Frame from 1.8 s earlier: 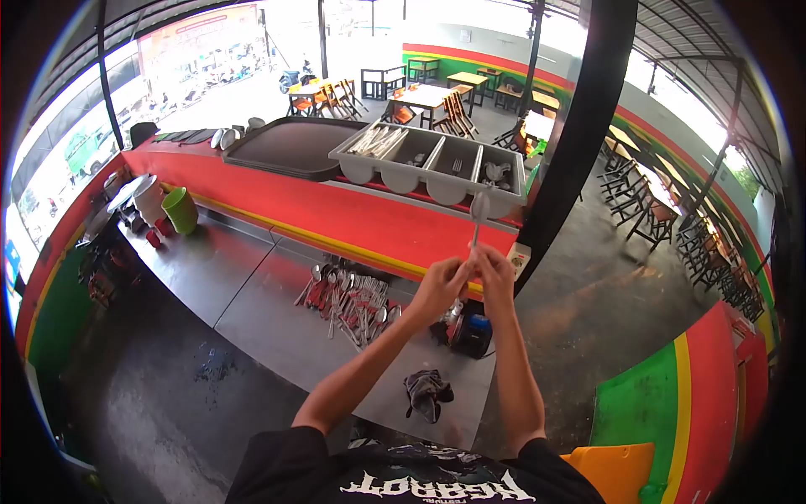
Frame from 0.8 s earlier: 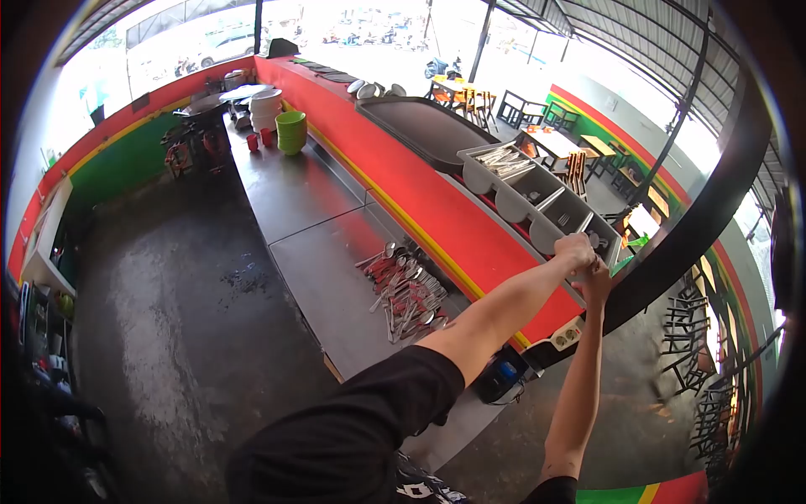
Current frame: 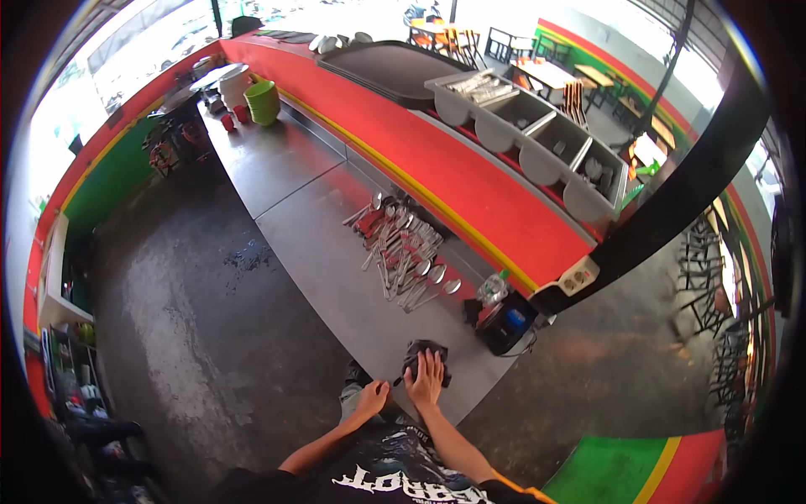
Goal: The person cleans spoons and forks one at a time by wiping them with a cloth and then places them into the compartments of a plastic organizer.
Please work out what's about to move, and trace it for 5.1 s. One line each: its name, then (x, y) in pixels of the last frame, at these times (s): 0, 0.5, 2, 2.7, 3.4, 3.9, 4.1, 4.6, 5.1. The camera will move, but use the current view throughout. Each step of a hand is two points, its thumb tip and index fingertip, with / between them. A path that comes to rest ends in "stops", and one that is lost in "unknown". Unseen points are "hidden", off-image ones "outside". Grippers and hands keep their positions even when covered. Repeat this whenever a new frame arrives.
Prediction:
dark cloth: (426, 358) (429, 340) (392, 324) (348, 315) (403, 344) (345, 337) (364, 338) (375, 341) (391, 351)
metal spoon: (424, 285) (424, 285) (347, 310) (339, 328) (364, 303) (384, 324) (379, 329) (365, 332) (371, 331)
left hand: (386, 383)/(384, 389) (419, 311)/(413, 305) (329, 318)/(330, 327) (324, 325)/(324, 330) (333, 316)/(337, 328) (346, 337)/(349, 334) (346, 338)/(345, 338) (338, 338)/(338, 341) (335, 336)/(336, 352)
right hand: (410, 369)/(422, 353) (415, 351)/(430, 338) (406, 320)/(414, 321) (349, 309)/(361, 303) (422, 334)/(421, 334) (361, 325)/(362, 326) (384, 323)/(383, 325) (392, 322)/(395, 328) (426, 339)/(409, 333)

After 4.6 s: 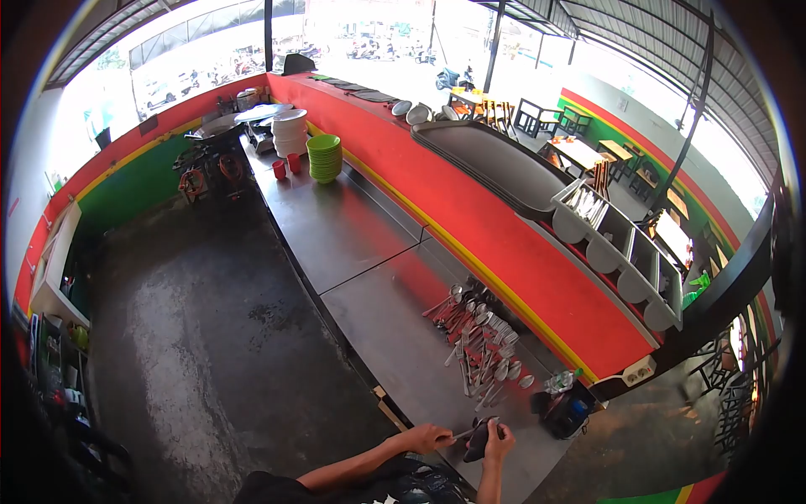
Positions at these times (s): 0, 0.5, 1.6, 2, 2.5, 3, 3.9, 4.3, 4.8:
dark cloth: (480, 440) (490, 446) (459, 434) (490, 422) (444, 466) outside outside outside outside
metal spoon: (469, 432) (476, 431) (448, 429) (440, 434) (451, 488) outside outside outside (506, 501)
left hand: (453, 442)/(448, 443) (451, 441)/(445, 454) (429, 444)/(429, 447) (420, 452)/(422, 461) (435, 471)/(440, 468) outside outside outside outside
right hand: (494, 421)/(494, 426) (521, 434)/(503, 429) (480, 411)/(476, 413) (522, 403)/(514, 402) (438, 463)/(450, 449) (524, 492)/(530, 493) outside outside outside

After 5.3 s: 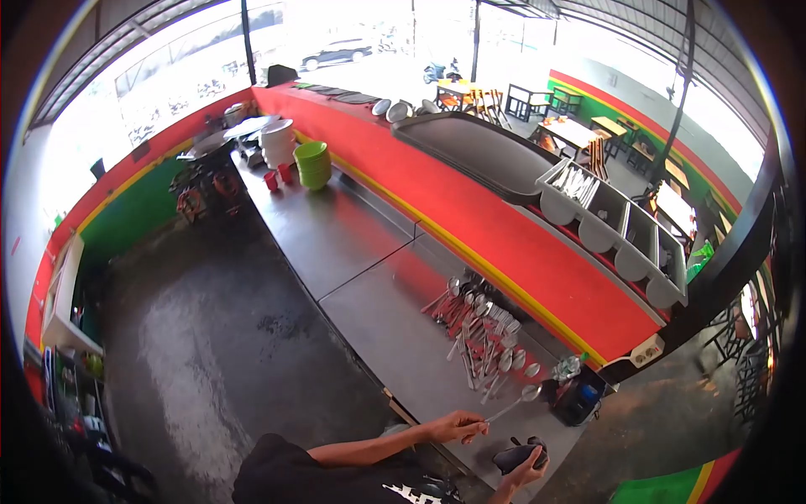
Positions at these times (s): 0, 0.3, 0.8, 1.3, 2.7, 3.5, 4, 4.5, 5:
dark cloth: (518, 456) (512, 442) (555, 446) (538, 427) (537, 432) (525, 423) stops
metal spoon: (510, 407) (510, 366) (507, 399) (546, 391) hidden hidden hidden hidden hidden
left hand: (485, 424)/(484, 435) (494, 377)/(493, 388) (502, 420)/(504, 427) (533, 417)/(530, 424) (666, 299)/(652, 323) (506, 408)/(509, 392) (496, 415)/(500, 404) (493, 402)/(490, 396) (491, 395)/(485, 392)
right hand: (543, 444)/(540, 447) (534, 433)/(533, 436) (571, 436)/(573, 434) (549, 427)/(547, 416) (678, 308)/(684, 301) (495, 446)/(520, 421) (497, 448)/(520, 421) (492, 442)/(517, 421) (497, 437)/(516, 420)

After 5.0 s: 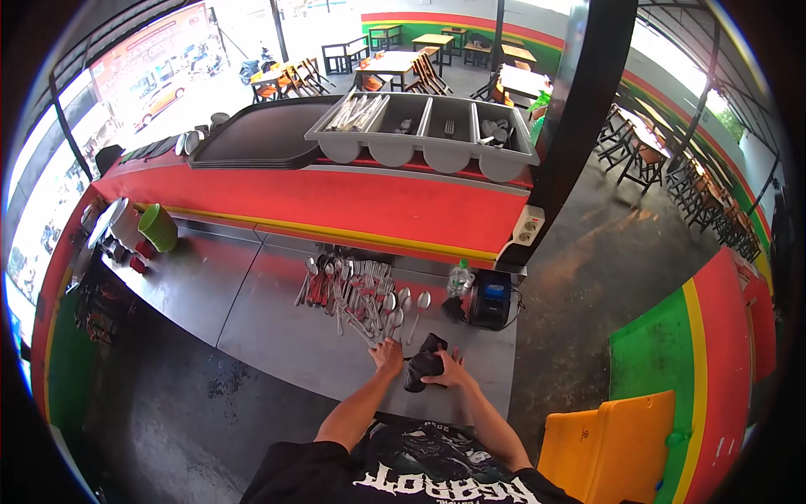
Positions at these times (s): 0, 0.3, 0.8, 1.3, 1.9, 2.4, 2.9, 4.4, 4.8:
dark cloth: (424, 363) (425, 363) (436, 369) (433, 380) (454, 368) (451, 375) (442, 377) (468, 362) (429, 366)
metal spoon: hidden hidden (402, 343) (440, 348) (457, 340) (462, 361) (454, 366) (442, 361) (452, 348)
left hand: (396, 345)/(390, 345) (399, 347)/(394, 348) (393, 371)/(395, 374) (421, 379)/(419, 372) (438, 367)/(436, 368) (445, 390)/(432, 392) (438, 393)/(429, 404) (429, 379)/(419, 397) (434, 382)/(434, 396)
right hand: (422, 381)/(435, 354) (422, 379)/(436, 354) (455, 357)/(453, 352) (453, 366)/(442, 369) (460, 363)/(449, 364) (461, 364)/(451, 367) (454, 366)/(448, 368) (492, 343)/(487, 340) (446, 367)/(445, 361)

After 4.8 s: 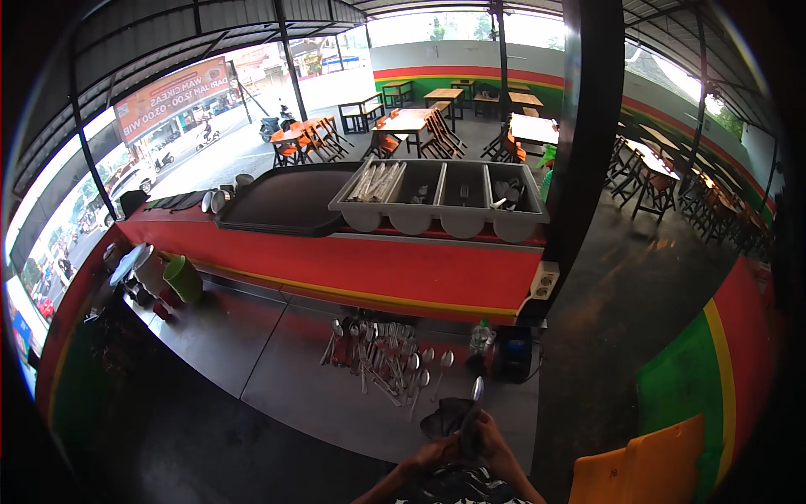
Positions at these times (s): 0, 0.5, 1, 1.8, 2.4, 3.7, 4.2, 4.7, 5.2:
dark cloth: (452, 421) (449, 427) (482, 415) (458, 416) (448, 430) (466, 431) stops
metal spoon: (474, 403) (458, 400) (466, 434) (457, 400) (402, 388) (471, 318) (536, 240) (503, 181) (505, 194)
left hand: (456, 436)/(457, 449) (447, 436)/(447, 445) (460, 452)/(461, 454) (444, 430)/(446, 439) (408, 383)/(414, 388) (469, 308)/(477, 319) (532, 215)/(535, 237) (499, 178)/(500, 187) (500, 198)/(496, 199)
right hand: (469, 422)/(468, 416) (454, 426)/(457, 414) (492, 398)/(501, 392) (464, 412)/(466, 404) (447, 431)/(450, 420) (488, 368)/(488, 355) (525, 332)/(539, 323) (500, 216)/(505, 208) (504, 212)/(510, 207)

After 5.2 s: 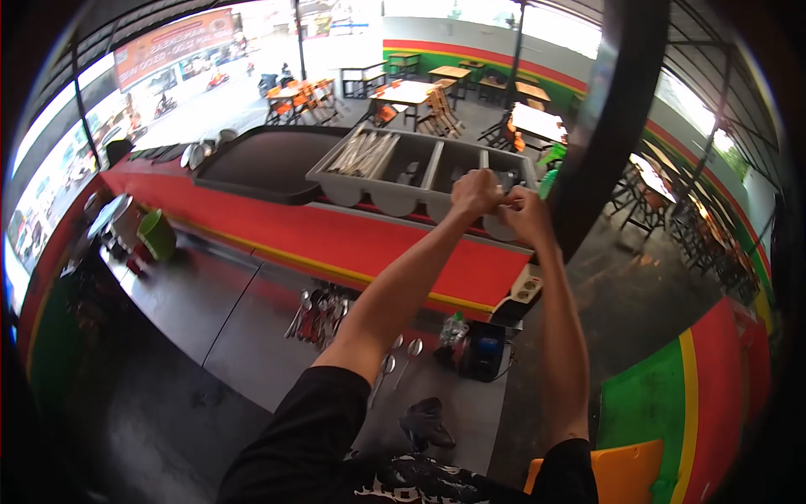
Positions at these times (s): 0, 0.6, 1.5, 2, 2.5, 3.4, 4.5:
metal fork: hidden hidden hidden hidden hidden (400, 408) (419, 433)
left hand: (497, 192)/(491, 192) (496, 184)/(489, 188) (437, 345)/(438, 323) (386, 401)/(380, 384) (385, 379)/(382, 378) (396, 416)/(390, 416) (422, 440)/(417, 441)
right hand: (499, 208)/(506, 204) (501, 196)/(508, 192) (517, 229)/(517, 223) (413, 404)/(422, 394) (417, 397)/(425, 389) (417, 443)/(420, 424) (435, 424)/(451, 420)

